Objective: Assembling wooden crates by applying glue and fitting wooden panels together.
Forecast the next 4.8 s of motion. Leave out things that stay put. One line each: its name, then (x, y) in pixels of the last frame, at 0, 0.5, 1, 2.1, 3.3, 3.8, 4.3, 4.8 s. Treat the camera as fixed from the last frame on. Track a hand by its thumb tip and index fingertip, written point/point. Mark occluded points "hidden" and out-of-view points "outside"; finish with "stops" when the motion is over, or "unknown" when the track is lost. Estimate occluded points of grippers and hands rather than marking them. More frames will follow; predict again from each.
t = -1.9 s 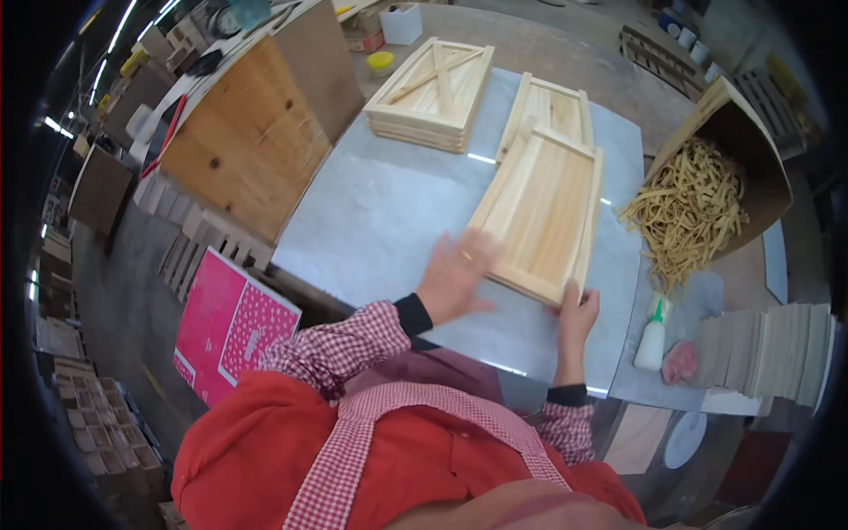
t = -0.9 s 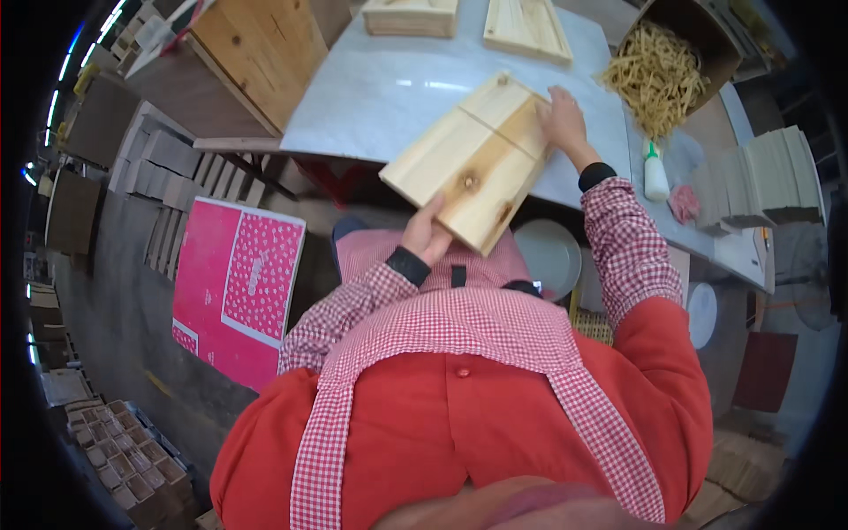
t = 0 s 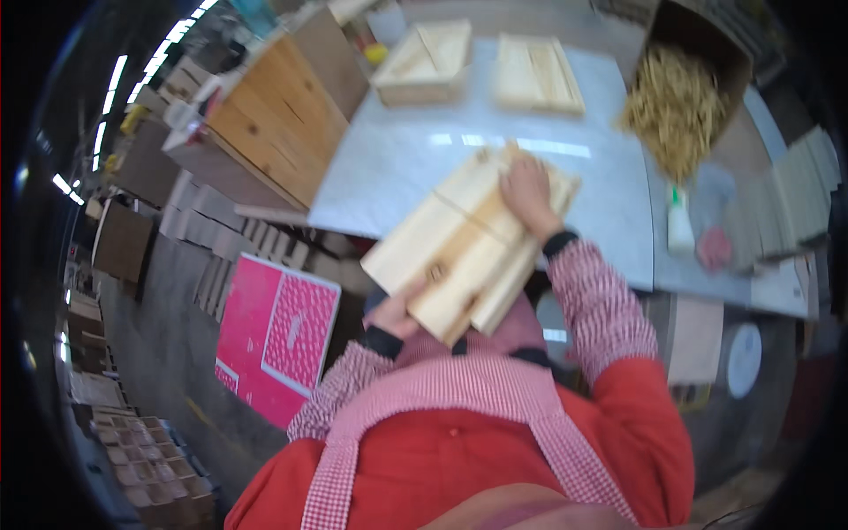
narrow wooden panel with orange grain: (514, 272) (515, 253) (524, 257) hidden (519, 259) (519, 259) (507, 265) (497, 286)
white glue bottle with green nozzle: (680, 225) (671, 205) (685, 220) (565, 149) (544, 158) (594, 197) (521, 188) (468, 188)
right hand: (502, 175)/(512, 166) (651, 189)/(670, 179) (677, 221)/(701, 226) (560, 147)/(578, 133) (545, 155)/(563, 141) (599, 194)/(611, 194) (532, 180)/(544, 178) (467, 182)/(490, 169)

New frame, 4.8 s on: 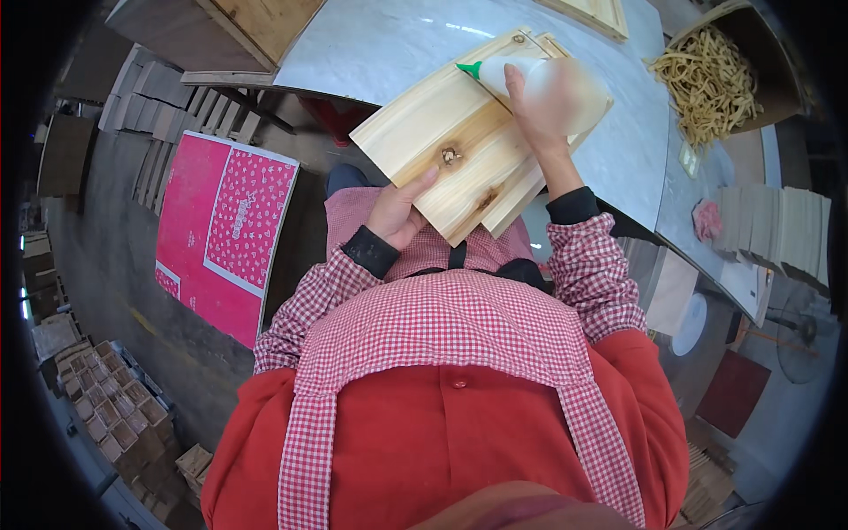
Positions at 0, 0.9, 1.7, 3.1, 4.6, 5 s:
narrow wooden panel with dark knot: (461, 132) (500, 129) (505, 127) (473, 47) (621, 34) (621, 34)
narrow wooden panel with orange grain: (519, 196) (545, 173) (545, 173) (545, 173) (545, 173) (504, 136)
white glue bottle with green nozzle: (519, 77) (638, 178) (624, 153) (553, 182) (561, 101) (568, 111)
left hand: (434, 168)/(435, 160) (420, 165)/(424, 152) (412, 155)/(420, 142) (396, 87)/(408, 73) (380, 156)/(399, 164) (448, 182)/(463, 183)
right hand: (511, 68)/(540, 63) (655, 179)/(651, 181) (643, 150)/(638, 156) (574, 187)/(585, 169) (566, 95)/(586, 97) (568, 106)/(592, 101)

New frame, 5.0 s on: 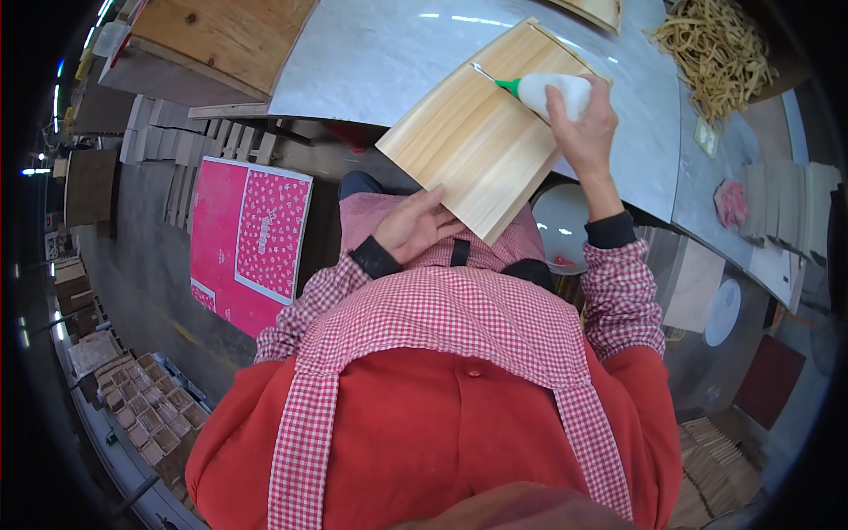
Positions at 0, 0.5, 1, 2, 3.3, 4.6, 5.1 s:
narrow wooden panel with orange grain: (484, 132) (501, 127) (509, 121) (467, 81) (349, 72) stops
wide cross-braced wooden panel with knothole: hidden hidden hidden hidden hidden outside (502, 102)
white glue bottle with green nozzle: (553, 95) (626, 171) (665, 118) (577, 192) (653, 136) (670, 134) (683, 143)
left hand: (439, 186)/(459, 184) (458, 175)/(466, 165) (442, 169)/(451, 154) (422, 118)/(437, 105) (303, 150)/(300, 173) outside (434, 164)/(438, 144)
right hand: (550, 90)/(578, 81) (635, 166)/(653, 165) (681, 114)/(677, 128) (602, 181)/(611, 169) (681, 154)/(664, 137) (701, 149)/(683, 127) (713, 170)/(702, 149)

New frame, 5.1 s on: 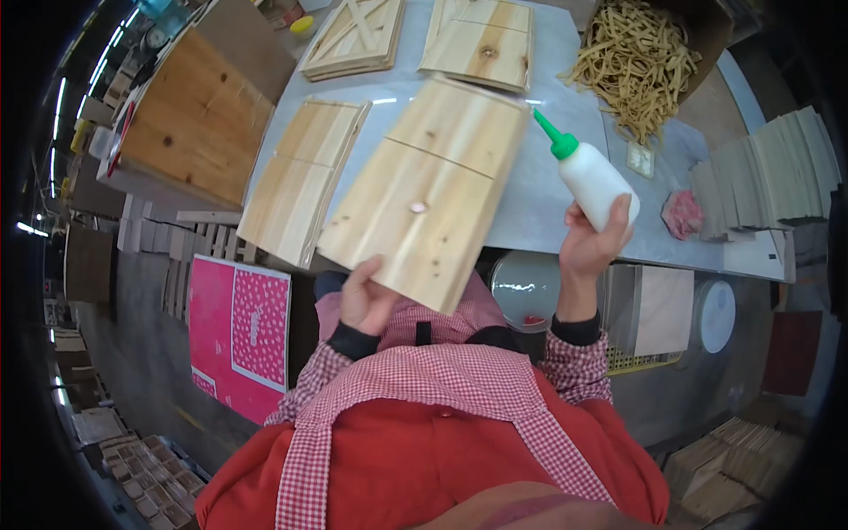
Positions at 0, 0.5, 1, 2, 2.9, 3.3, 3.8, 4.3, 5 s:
wide cross-braced wooden panel with knothole: (427, 192) (429, 217) (410, 235) (423, 225) (415, 236) (421, 232) (425, 220) (423, 216) (387, 183)
wide pale cross-braced wooden panel: hidden hidden hidden hidden hidden (480, 273) (451, 200) stops
white glue bottle with green nozzle: (595, 183) (510, 115) (495, 128) (550, 140) (486, 194) (556, 231) (597, 173) (588, 146) (516, 254)
left hand: (374, 259)/(380, 239) (391, 271)/(400, 265) (378, 298)/(389, 287) (400, 282)/(408, 273) (398, 280)/(409, 273) (395, 277)/(406, 267) (373, 273)/(389, 257) (369, 269)/(386, 254) (355, 208)/(375, 192)
right hand: (629, 198)/(619, 180) (528, 101)/(530, 105) (516, 111)/(518, 112) (547, 132)/(569, 120) (488, 188)/(509, 172) (558, 224)/(574, 213) (617, 172)/(614, 175) (600, 137)/(604, 147) (533, 241)/(544, 226)

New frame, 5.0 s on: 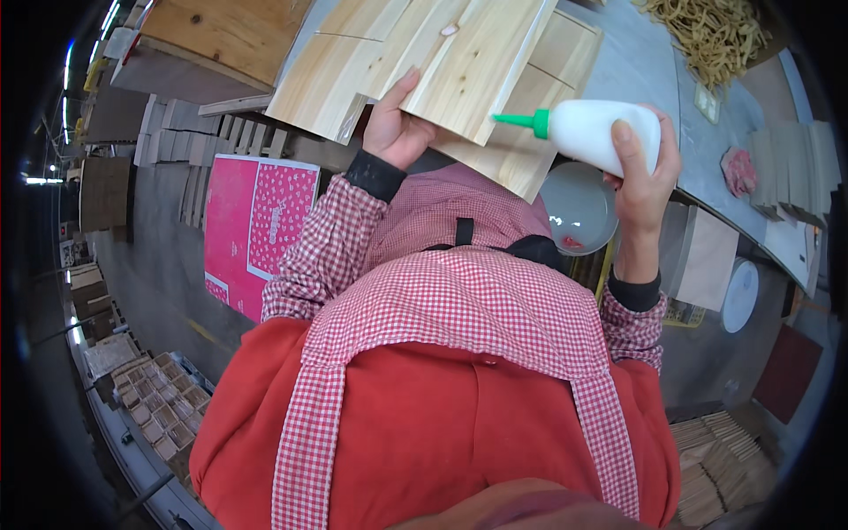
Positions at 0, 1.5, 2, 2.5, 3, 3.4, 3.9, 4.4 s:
wide cross-braced wooden panel with knothole: (457, 46) outside stops
wide pale cross-braced wooden panel: (541, 99) (541, 99) (541, 99) (507, 79) (498, 90) (507, 87) (514, 74) (513, 75)
white glue bottle with green nozzle: (600, 135) (620, 47) (571, 1) (633, 48) (541, 45) (629, 104) (671, 88) (672, 48)
left hand: (413, 74)/(435, 65) outside (418, 182)/(436, 190) (472, 152)/(487, 153) (481, 147)/(494, 142) (481, 146)/(488, 138) (457, 139)/(471, 127) (451, 143)/(465, 129)
right hand: (624, 120)/(629, 115) (641, 50)/(638, 58) outside (637, 45)/(654, 51) (539, 40)/(563, 35) (631, 101)/(651, 97) (692, 92)/(683, 96) (686, 43)/(686, 55)

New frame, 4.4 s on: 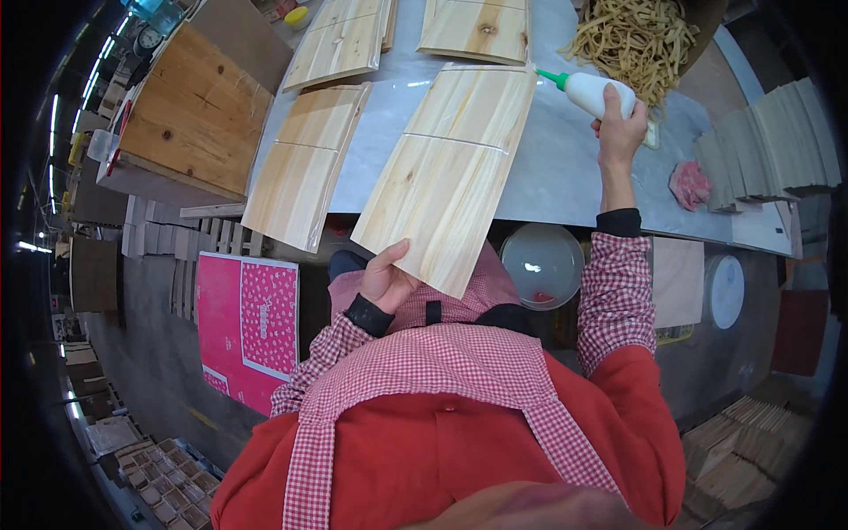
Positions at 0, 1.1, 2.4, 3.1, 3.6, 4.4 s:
narrow wooden panel with dark knot: (474, 25) (474, 25) (474, 25) (473, 16) (469, 169) (481, 161)
wide pale cross-braced wooden panel: (448, 172) (413, 131) (348, 111) (305, 125) (307, 144) (404, 126)
white glue bottle with green nozzle: (598, 95) (544, 210) (659, 166) stops
left hand: (405, 243)/(418, 223) (381, 161)/(395, 141) (331, 210)/(340, 183) (296, 240)/(298, 204) (320, 236)/(308, 202) (407, 216)/(404, 203)
right hand: (611, 84)/(614, 94) (562, 195)/(575, 175) (692, 156)/(697, 155) (498, 52)/(485, 30) (505, 234)/(478, 197) (488, 242)/(467, 206)

